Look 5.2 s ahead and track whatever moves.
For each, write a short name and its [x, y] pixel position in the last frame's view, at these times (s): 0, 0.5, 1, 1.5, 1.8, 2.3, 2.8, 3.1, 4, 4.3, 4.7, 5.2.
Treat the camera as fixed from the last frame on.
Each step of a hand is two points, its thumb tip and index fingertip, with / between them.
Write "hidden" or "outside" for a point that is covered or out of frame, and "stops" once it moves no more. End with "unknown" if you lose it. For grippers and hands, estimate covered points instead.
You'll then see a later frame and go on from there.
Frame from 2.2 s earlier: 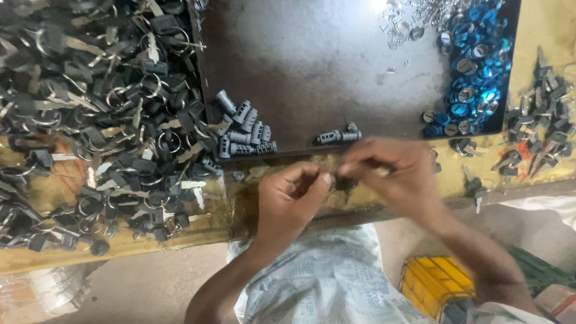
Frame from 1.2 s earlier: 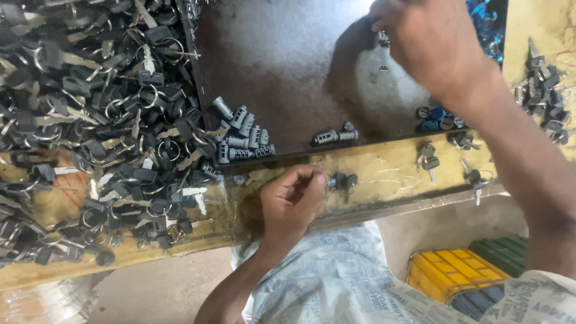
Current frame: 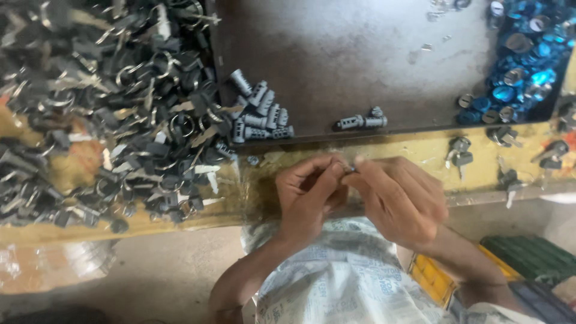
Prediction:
grey lock cylinder: [350, 122] [350, 122] [367, 120] [369, 178] [365, 178] [362, 170] [356, 175] [334, 167] [341, 173] [363, 189] [343, 182] [321, 173]
blue lock cap: hidden hidden hidden hidden hidden hidden hidden hidden hidden [366, 188] [346, 180] [322, 171]
left hand: [336, 166]/[346, 163] [321, 170]/[329, 177] [318, 164]/[327, 170] [350, 180]/[358, 190] [346, 177]/[350, 183] [351, 169]/[353, 171] [373, 200]/[356, 183] [335, 167]/[334, 163] [340, 174]/[342, 170] [364, 194]/[359, 186] [373, 214]/[378, 206] [321, 181]/[326, 168]
right hand: [354, 172]/[358, 162] [346, 146]/[342, 136] [368, 103]/[365, 83] [374, 183]/[374, 164] [376, 180]/[365, 166] [378, 172]/[365, 157] [375, 189]/[359, 162] [447, 125]/[443, 118] [405, 131]/[405, 129] [367, 196]/[368, 183] [367, 216]/[380, 206] [373, 190]/[386, 163]

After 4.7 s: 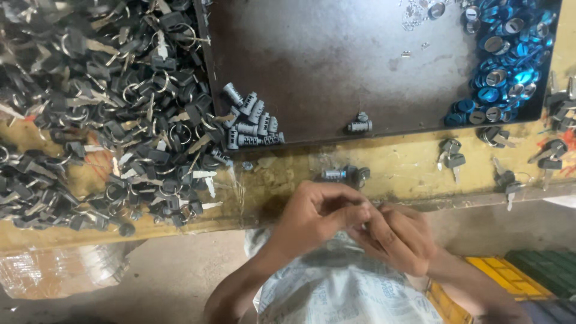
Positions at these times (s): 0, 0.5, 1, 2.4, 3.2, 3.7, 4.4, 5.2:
black-headed keys on a ring with blue-capped lock cylinder: [348, 175] [350, 175] [352, 162] [327, 212] [334, 209] hidden hidden hidden
grey lock cylinder: [334, 185] [312, 177] [308, 185] [314, 215] hidden hidden hidden hidden
blue lock cap: [336, 184] [314, 175] [310, 183] [316, 214] hidden hidden hidden hidden
left hand: [364, 216]/[370, 209] [312, 185]/[318, 172] [307, 189]/[314, 174] [309, 192]/[305, 221] [317, 198]/[318, 217] [315, 188]/[321, 210] [319, 172]/[325, 191] [323, 170]/[327, 190]
right hand: [362, 220]/[373, 209] [366, 194]/[376, 166] [363, 180]/[366, 163] [332, 213]/[343, 211] [346, 211]/[357, 210] [416, 40]/[416, 36] [404, 72]/[408, 72] [439, 66]/[439, 56]

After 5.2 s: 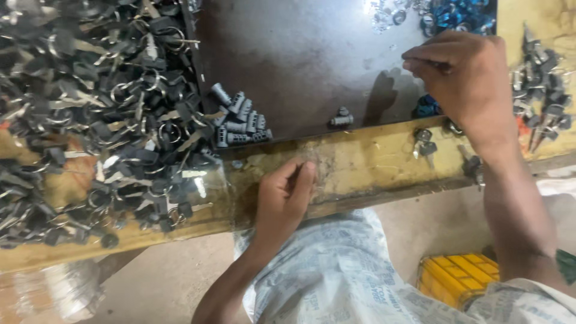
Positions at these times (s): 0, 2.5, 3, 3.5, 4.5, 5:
left hand: [311, 165]/[315, 185] [306, 165]/[308, 172] [305, 166]/[307, 173] [303, 167]/[305, 171] [317, 169]/[318, 163] [297, 170]/[299, 170]
right hand: [406, 64]/[406, 55] [320, 12]/[320, 6] unknown

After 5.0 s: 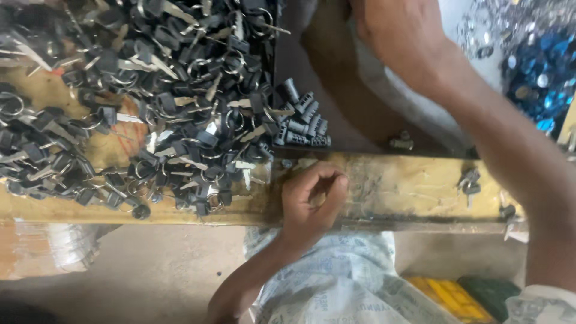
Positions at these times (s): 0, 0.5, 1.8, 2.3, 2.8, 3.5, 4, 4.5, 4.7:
grey lock cylinder: [401, 144] [401, 144] [401, 144] [392, 108] [400, 177] [378, 187] [369, 192] [369, 194] [353, 187]
left hand: [343, 181]/[344, 181] [348, 182]/[350, 183] [354, 197]/[359, 202] [345, 188]/[349, 192] [366, 188]/[372, 201] [366, 187]/[367, 189] [359, 189]/[357, 196] [370, 200]/[365, 192] [354, 187]/[354, 182]

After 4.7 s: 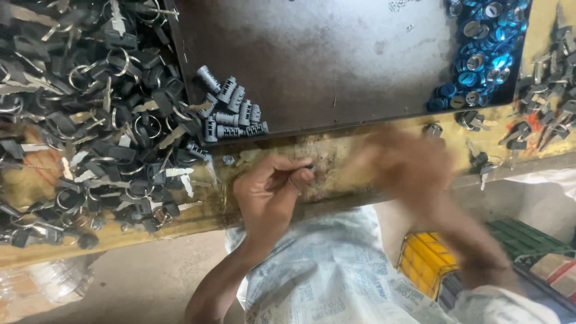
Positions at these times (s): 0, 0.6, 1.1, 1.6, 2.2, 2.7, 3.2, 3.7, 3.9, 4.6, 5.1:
grey lock cylinder: [308, 169] [309, 166] [303, 164] [332, 207] [375, 198] [331, 172] [314, 173] [319, 176] [314, 182] [316, 170] [304, 167]
blue lock cap: hidden [379, 57] [377, 63] [331, 206] [374, 197] [330, 172] [316, 171] [322, 175] [317, 181] [320, 169] hidden
pair of black-headed keys on a ring: [481, 163] [481, 163] [481, 163] [481, 163] [481, 163] [406, 168] [368, 135] [361, 160] [346, 153] [329, 161] [323, 158]
left hand: [309, 169]/[309, 164] [313, 169]/[311, 163] [305, 165]/[301, 158] [326, 208]/[319, 194] [379, 204]/[382, 193] [337, 175]/[331, 164] [318, 177]/[321, 164] [323, 175]/[330, 170] [349, 223]/[321, 178] [314, 178]/[311, 163] [298, 168]/[294, 163]
right hand: [368, 144]/[364, 136] [400, 65]/[385, 65] [381, 68]/[385, 71] [344, 212]/[346, 195] [401, 205]/[404, 198] [407, 174]/[421, 164] [366, 154]/[372, 142] [349, 171]/[360, 166] [352, 162]/[362, 166] [355, 74]/[380, 92] [267, 103]/[263, 90]

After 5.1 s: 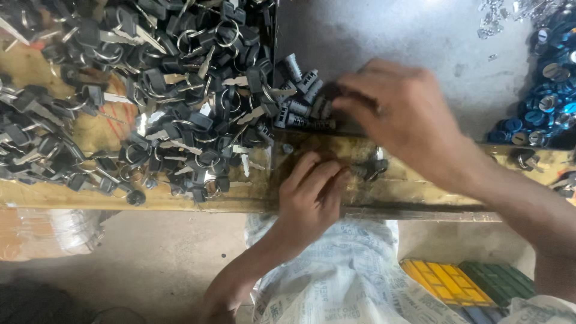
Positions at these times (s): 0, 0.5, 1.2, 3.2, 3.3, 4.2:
left hand: [347, 170]/[344, 165] [333, 172]/[332, 166] [329, 168]/[326, 163] [333, 166]/[331, 161] [333, 166]/[331, 160] [349, 174]/[350, 169]
right hand: [340, 102]/[337, 88] [355, 108]/[357, 83] [389, 143]/[362, 128] unknown

